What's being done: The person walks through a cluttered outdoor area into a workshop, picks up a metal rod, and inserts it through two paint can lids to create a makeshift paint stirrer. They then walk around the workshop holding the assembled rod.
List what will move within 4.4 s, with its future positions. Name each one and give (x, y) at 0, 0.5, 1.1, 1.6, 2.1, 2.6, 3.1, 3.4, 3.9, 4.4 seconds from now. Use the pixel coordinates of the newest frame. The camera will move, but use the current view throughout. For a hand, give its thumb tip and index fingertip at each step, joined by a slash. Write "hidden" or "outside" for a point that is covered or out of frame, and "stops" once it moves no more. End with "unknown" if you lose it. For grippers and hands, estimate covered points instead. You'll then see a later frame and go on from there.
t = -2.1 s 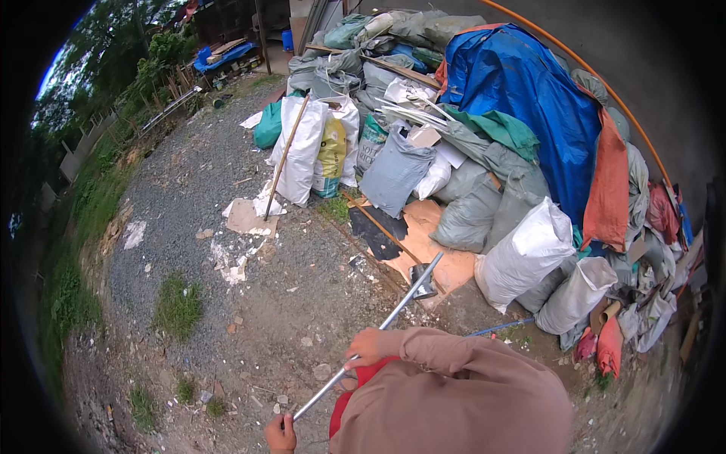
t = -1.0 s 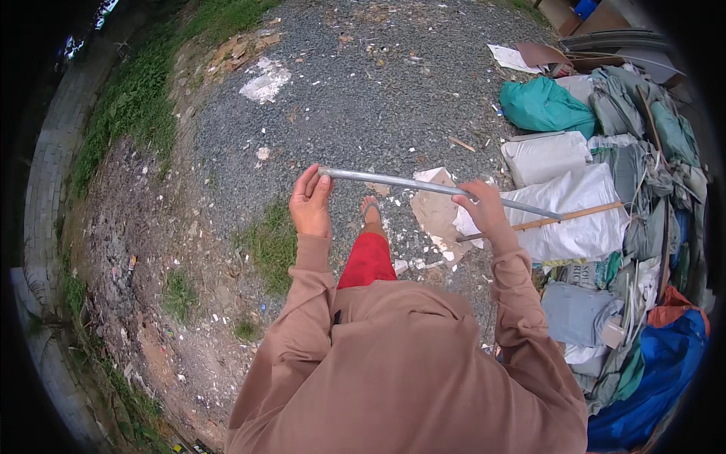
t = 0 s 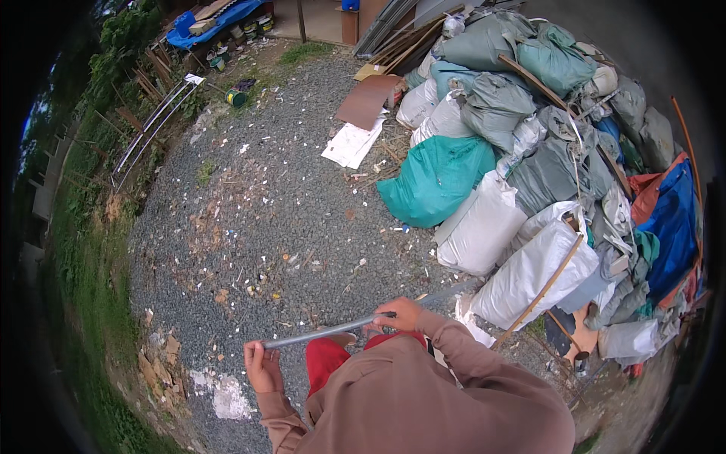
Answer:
long silver metal rod: (368, 320) (272, 182) (251, 82) (247, 46) (237, 25) (243, 26) (248, 29) (251, 32) (255, 22) (254, 31)
left hand: (254, 345)/(257, 344) (197, 170)/(207, 176) (196, 67)/(199, 74) (189, 38)/(189, 44) (210, 15)/(211, 19) (247, 21)/(244, 25) (254, 50)/(250, 55) (255, 29)/(253, 33) (258, 20)/(254, 24) (256, 30)/(254, 34)
right hand: (377, 323)/(375, 315) (286, 195)/(292, 196) (270, 98)/(278, 101) (303, 58)/(309, 61) (314, 81)/(313, 82) (328, 40)/(328, 41) (304, 56)/(301, 57) (309, 32)/(309, 33) (303, 24)/(303, 24) (295, 17)/(295, 18)

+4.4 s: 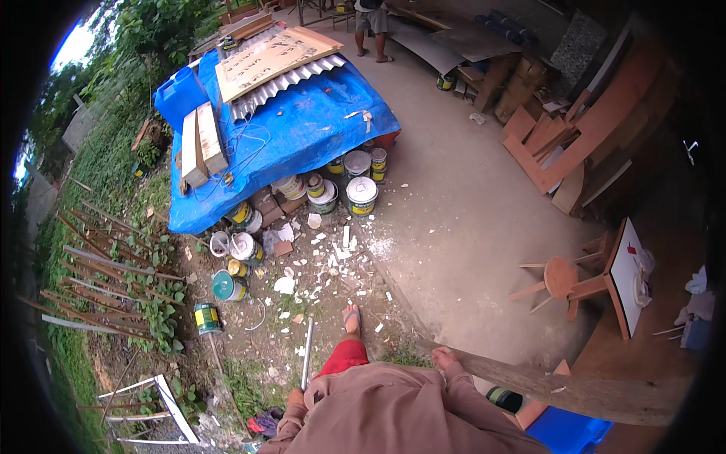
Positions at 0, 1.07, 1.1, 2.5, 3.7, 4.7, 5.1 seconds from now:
long silver metal rod: (306, 363) (457, 123) (457, 122) (386, 18) outside outside outside
left hand: (310, 387)/(303, 388) (457, 120)/(446, 122) (455, 119)/(445, 121) (390, 12)/(387, 11) outside outside outside
right hand: (432, 352)/(431, 352) (522, 164)/(521, 168) (520, 158)/(520, 161) (438, 23)/(438, 24) (342, 13)/(341, 13) stops

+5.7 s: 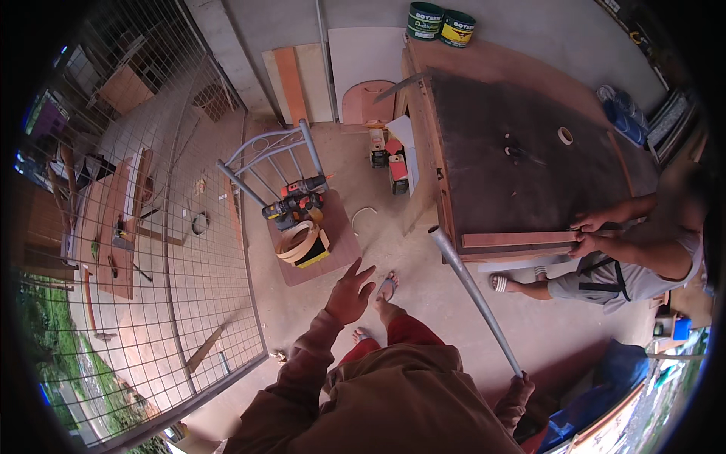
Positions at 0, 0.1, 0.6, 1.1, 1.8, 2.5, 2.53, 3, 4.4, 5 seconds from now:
long silver metal rod: (478, 300) (476, 291) (452, 258) (511, 210) (475, 126) (465, 134) (465, 133) (463, 99) stops
green paint can with light green label: (424, 22) (424, 22) (424, 22) (424, 22) (424, 22) (424, 22) (424, 22) (435, 29) (448, 28) (459, 21)
left hand: (373, 284)/(378, 265) (392, 272)/(397, 249) (434, 157)/(431, 148) (427, 84)/(433, 92) (438, 78)/(439, 84) (408, 23)/(408, 9) (410, 23)/(409, 9) (422, 44)/(424, 38) (435, 58)/(452, 45) (449, 24)/(453, 21)
right hand: (519, 372)/(516, 372) (515, 368)/(511, 368) (489, 369)/(490, 367) (558, 331)/(550, 321) (492, 149)/(493, 152) (478, 151)/(478, 153) (478, 150)/(478, 151) (477, 110)/(474, 113) (458, 94)/(465, 96) (455, 100)/(466, 95)

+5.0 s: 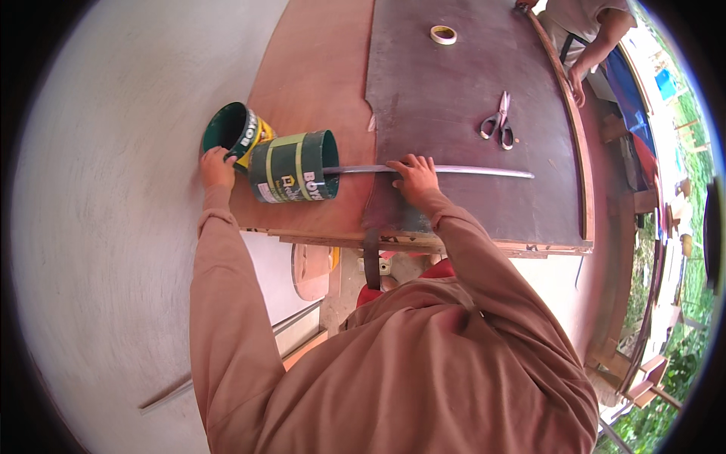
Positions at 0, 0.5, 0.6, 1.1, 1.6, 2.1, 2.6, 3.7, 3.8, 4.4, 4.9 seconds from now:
green paint can with light green label: (294, 168) (294, 168) (294, 168) (294, 168) (307, 148) (301, 164) (301, 167) (300, 170) (300, 170) (298, 168) (296, 166)
green paint can with yellow label: (238, 135) (330, 88) (406, 115) (460, 164) (460, 174) stops
left hand: (230, 156)/(225, 148) (281, 138)/(287, 133) (361, 147)/(363, 143) (429, 179)/(430, 169) (330, 126)/(312, 109) (324, 161)/(304, 134) (334, 158)/(303, 133) (330, 165)/(301, 138) (330, 165)/(302, 138) (335, 162)/(303, 134) (333, 162)/(303, 132)
right hand: (397, 184)/(389, 163) (410, 190)/(434, 149) (442, 193)/(472, 149) (488, 191)/(501, 189) (491, 191)/(504, 194) (489, 187)/(501, 189) (492, 186)/(503, 191) (493, 190)/(504, 193) (493, 189)/(504, 192) (365, 180)/(361, 186) (377, 152)/(372, 158)

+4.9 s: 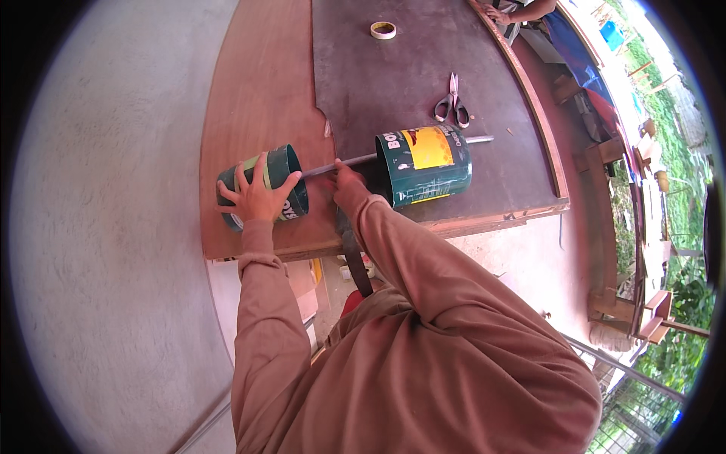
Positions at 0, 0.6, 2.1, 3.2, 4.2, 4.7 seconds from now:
long silver metal rod: (369, 158) (368, 157) (366, 147) (366, 149) (450, 121) (450, 121)
green paint can with light green label: (262, 188) (263, 184) (264, 169) (264, 169) (249, 186) (265, 172)
green paint can with yellow label: (423, 165) (423, 165) (418, 156) (416, 151) (403, 149) (405, 151)
left hand: (297, 177)/(263, 154) (295, 181)/(263, 156) (353, 160)/(356, 139) (354, 156)/(351, 140) (235, 186)/(210, 170) (251, 168)/(226, 152)
right hand: (338, 160)/(334, 166) (337, 155)/(335, 160) (434, 182)/(441, 131) (426, 177)/(431, 128) (424, 180)/(432, 136) (424, 180)/(435, 135)

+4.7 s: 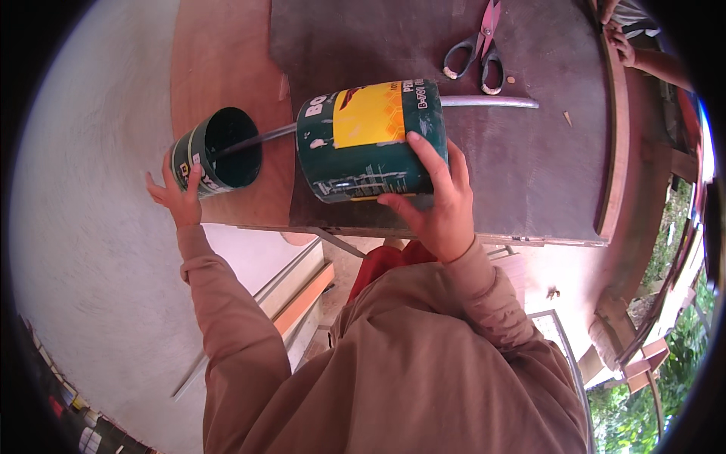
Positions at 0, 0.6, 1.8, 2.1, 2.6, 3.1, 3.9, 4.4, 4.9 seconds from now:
long silver metal rod: (286, 129) (313, 119) (431, 86) (423, 94) (428, 89) (431, 79) (354, 68) stops
left hand: (192, 164)/(164, 153) (342, 126)/(339, 108) (314, 125)/(312, 117) (307, 134)/(304, 126) (316, 133)/(313, 123) (324, 116)/(321, 105) (336, 248)/(338, 246) (412, 294)/(416, 283) (530, 292)/(537, 284)
right hand: (388, 198)/(413, 135) (405, 186)/(433, 119) (461, 173)/(481, 144) (443, 121)/(443, 103) (433, 104)/(429, 97) (439, 98)/(432, 85) (500, 252)/(505, 256) (489, 294)/(492, 293) (473, 295)/(467, 296)

